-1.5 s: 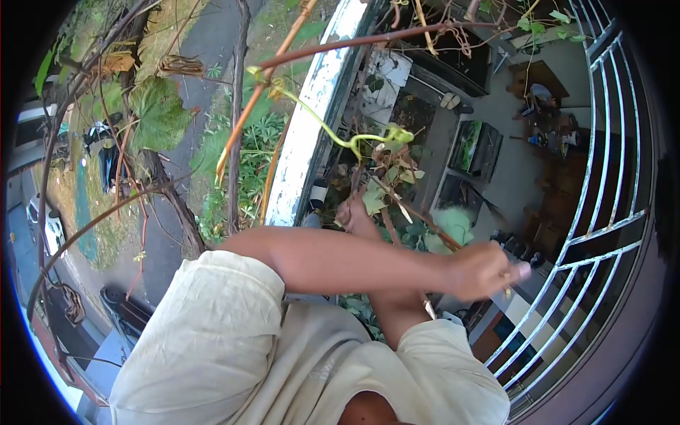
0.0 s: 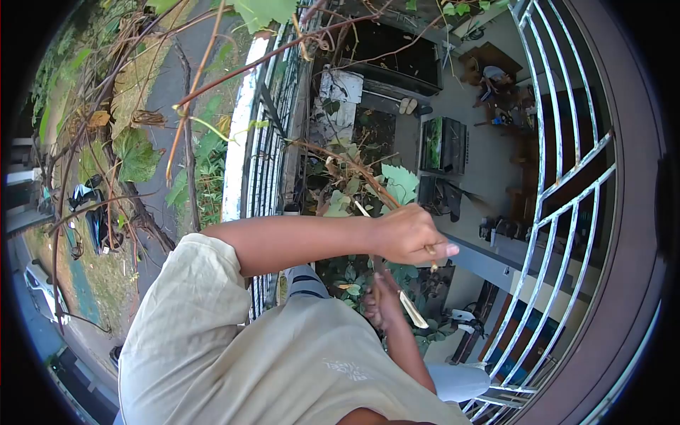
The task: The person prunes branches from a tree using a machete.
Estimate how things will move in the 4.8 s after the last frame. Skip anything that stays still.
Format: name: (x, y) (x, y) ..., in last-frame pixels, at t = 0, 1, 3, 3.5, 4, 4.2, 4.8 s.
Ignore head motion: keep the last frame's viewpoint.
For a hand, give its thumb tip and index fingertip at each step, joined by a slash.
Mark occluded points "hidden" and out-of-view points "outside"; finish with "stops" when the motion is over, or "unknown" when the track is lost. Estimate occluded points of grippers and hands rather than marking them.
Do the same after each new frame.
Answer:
machete: (377, 260) hidden hidden hidden hidden (427, 295) (432, 299)
cut brown vine branch: (370, 183) (353, 174) hidden hidden hidden hidden hidden
left hand: (451, 252)/(425, 252) (424, 276)/(398, 274) unknown
right hand: (379, 273)/(371, 292) (381, 189)/(385, 193) unknown

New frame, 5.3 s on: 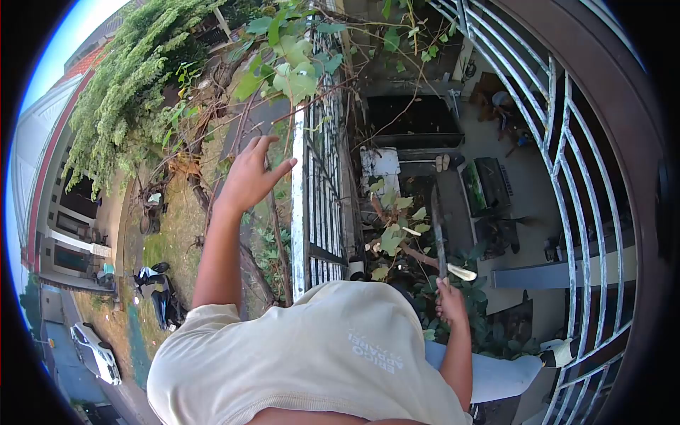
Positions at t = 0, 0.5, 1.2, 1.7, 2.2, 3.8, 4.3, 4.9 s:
machete: (439, 239) (430, 239) (428, 228) (416, 219) (424, 218) hidden hidden hidden
left hand: (294, 167)/(281, 149) (310, 139)/(289, 95) (319, 93)/(327, 70) (271, 81)/(263, 85) (159, 76)/(157, 88) (302, 152)/(273, 146) (306, 146)/(280, 146) (301, 146)/(277, 147)
right hand: (440, 280)/(439, 295) (433, 285)/(434, 298) (431, 273)/(432, 288) (424, 263)/(425, 278) (431, 263)/(430, 278) unknown

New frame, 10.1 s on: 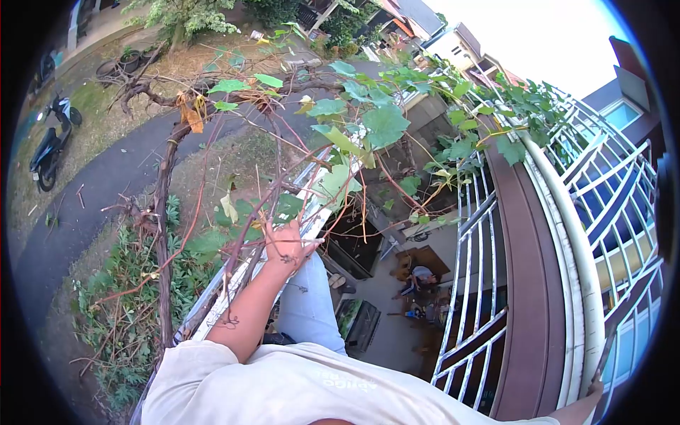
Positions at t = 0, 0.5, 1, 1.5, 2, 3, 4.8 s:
machete: hidden hidden (617, 293) outside outside (387, 19) hidden

